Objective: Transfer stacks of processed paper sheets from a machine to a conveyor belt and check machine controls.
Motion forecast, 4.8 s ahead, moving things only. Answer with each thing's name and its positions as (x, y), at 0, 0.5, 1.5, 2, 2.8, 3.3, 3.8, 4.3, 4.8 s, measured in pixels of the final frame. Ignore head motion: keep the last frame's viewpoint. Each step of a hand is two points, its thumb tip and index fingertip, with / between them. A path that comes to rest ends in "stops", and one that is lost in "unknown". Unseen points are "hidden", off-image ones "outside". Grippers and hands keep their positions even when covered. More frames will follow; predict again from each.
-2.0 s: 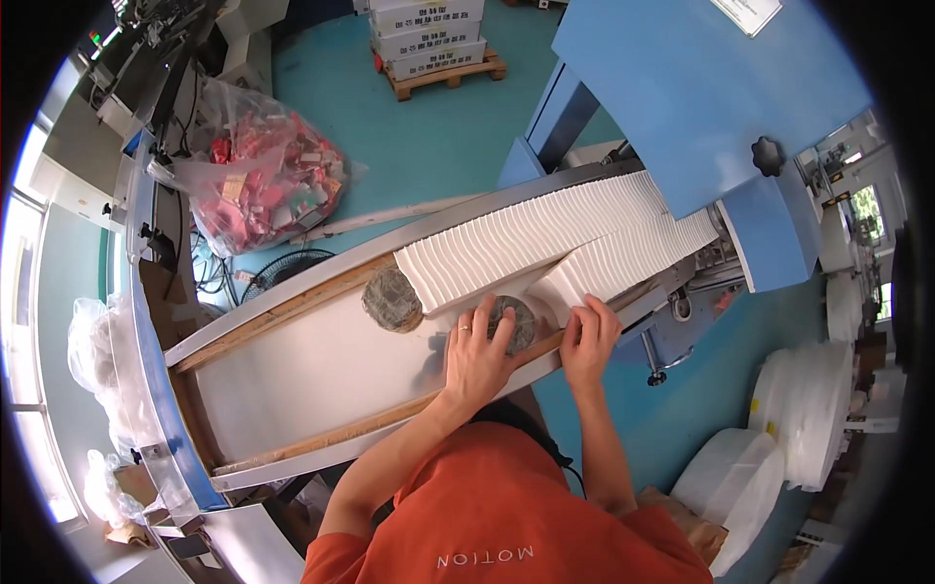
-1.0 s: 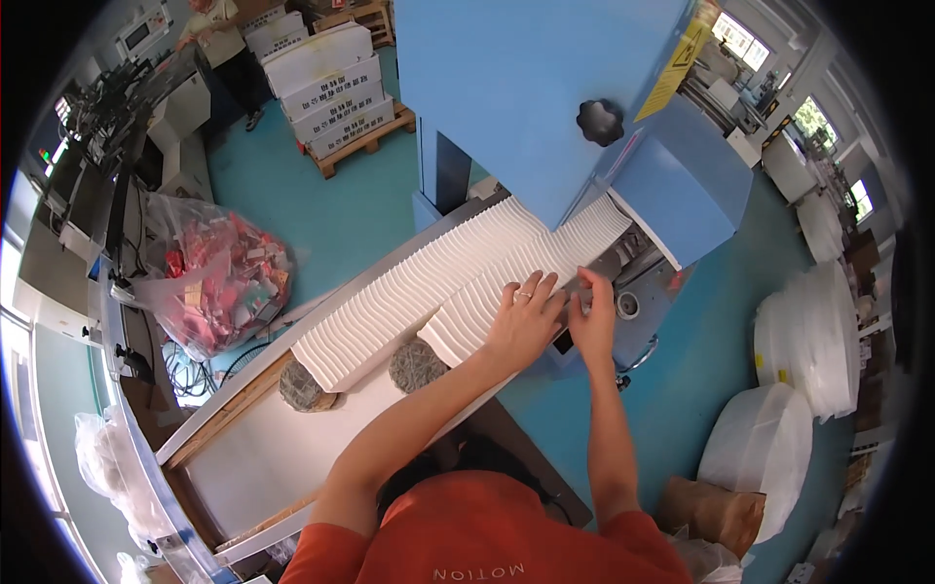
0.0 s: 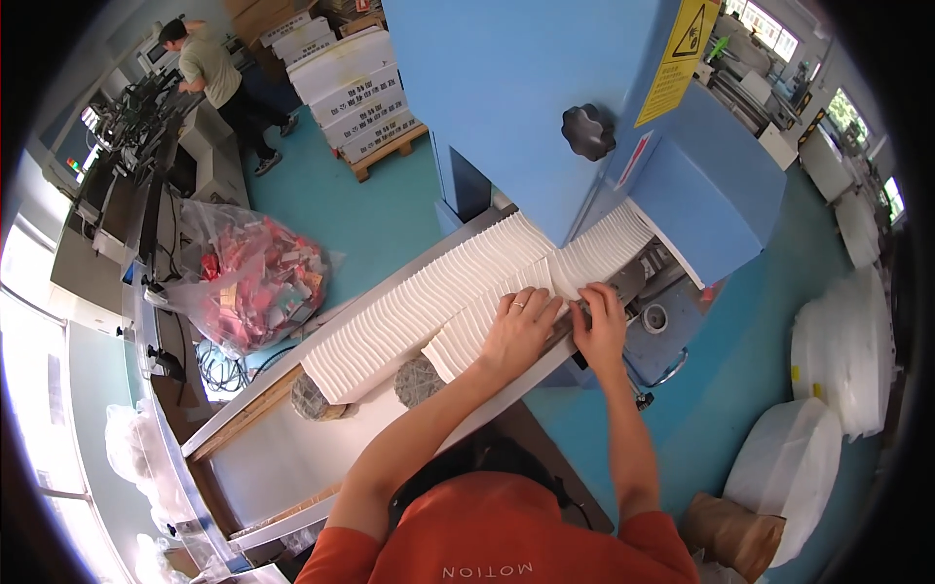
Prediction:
small stack of folded white sheets: (564, 280) (567, 283) (522, 395) (499, 365) (497, 360) (492, 361) (486, 362) (489, 380) (499, 391)
left hand: (550, 330)/(558, 300) (548, 322)/(551, 299) (509, 401)/(515, 375) (491, 391)/(496, 365) (485, 385)/(489, 361) (482, 387)/(486, 363) (477, 390)/(485, 371) (480, 404)/(488, 387) (482, 406)/(483, 382)
right hand: (578, 306)/(583, 293) (594, 318)/(607, 311) (552, 415)/(532, 402) (537, 408)/(513, 411) (534, 404)/(521, 417) (529, 406)/(518, 423) (518, 410)/(515, 429) (502, 402)/(514, 371) (521, 409)/(514, 391)

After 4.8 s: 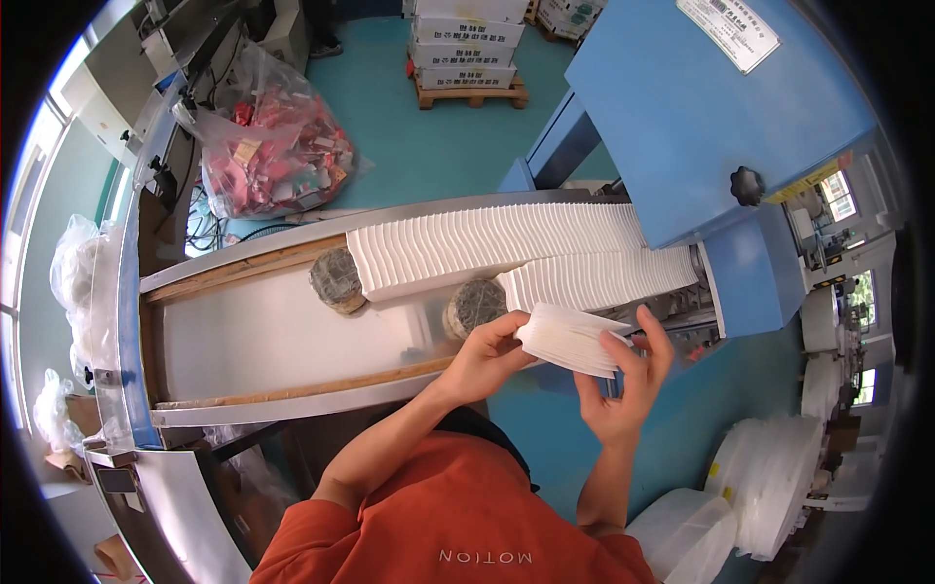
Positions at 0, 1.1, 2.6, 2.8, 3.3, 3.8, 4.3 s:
round tape-wrapped weight: (476, 308) (476, 308) (476, 308) (474, 309) (455, 322) stops
small stack of folded white sheets: (571, 340) (471, 358) hidden hidden hidden hidden hidden
left hand: (537, 351)/(548, 329) (453, 367)/(458, 346) (389, 361)/(392, 334) (480, 356)/(492, 327) (456, 360)/(471, 335) stops
right hand: (585, 364)/(607, 341) (497, 315)/(491, 307) (456, 342)/(459, 334) (513, 333)/(515, 321) (509, 331)/(509, 329) (503, 330)/(505, 327) (502, 331)/(502, 330)

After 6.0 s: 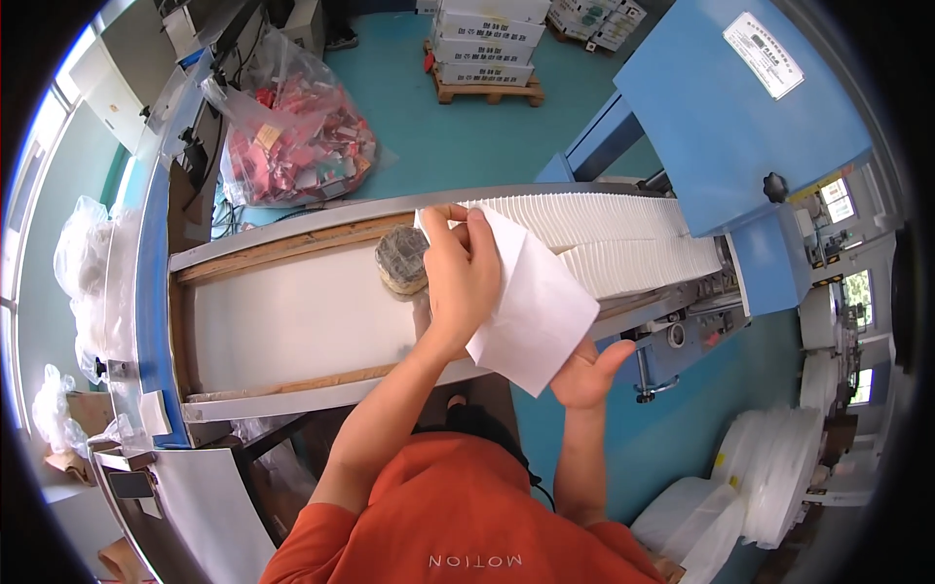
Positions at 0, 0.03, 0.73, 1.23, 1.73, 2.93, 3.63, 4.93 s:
single creased white sheet: (529, 302) (524, 299) (513, 305) (514, 302) (515, 310) (505, 309) (485, 284) (523, 337)
left hand: (479, 216)/(465, 225) (474, 214)/(457, 223) (462, 335)/(418, 224) (466, 333)/(459, 245) (454, 346)/(442, 248) (441, 343)/(428, 243) (449, 297)/(481, 286) (509, 354)/(511, 322)
right hand: (622, 351)/(544, 295) (622, 352)/(541, 295) (563, 334)/(581, 273) (575, 339)/(604, 269) (568, 347)/(600, 269) (567, 350)/(596, 263) (585, 311)/(585, 284) (547, 346)/(552, 328)

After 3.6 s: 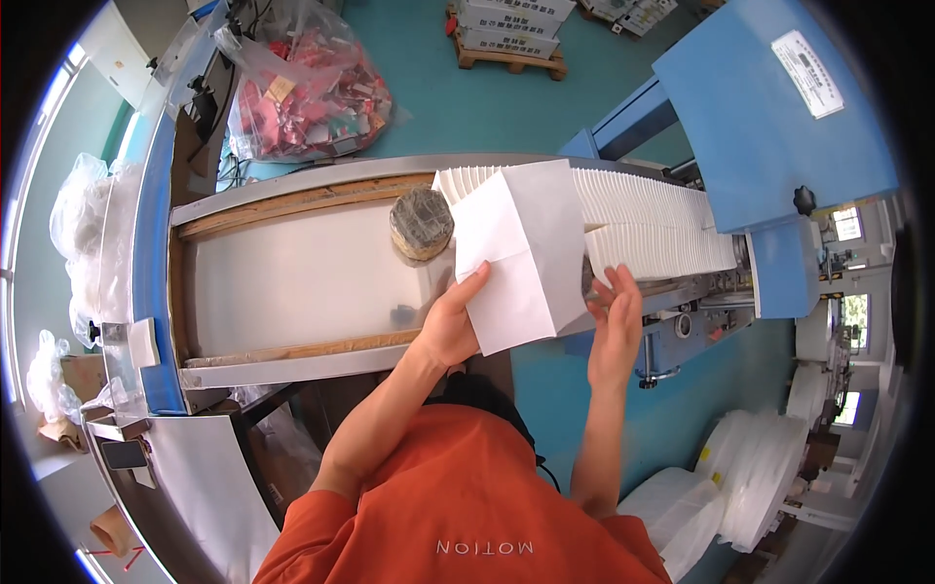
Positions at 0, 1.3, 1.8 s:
single creased white sheet: (522, 255) (553, 314) (521, 345)
left hand: (484, 265)/(515, 257) (539, 331)/(542, 297) (525, 310)/(525, 307)
right hand: (620, 295)/(618, 267) (576, 326)/(583, 308) (571, 363)/(569, 342)

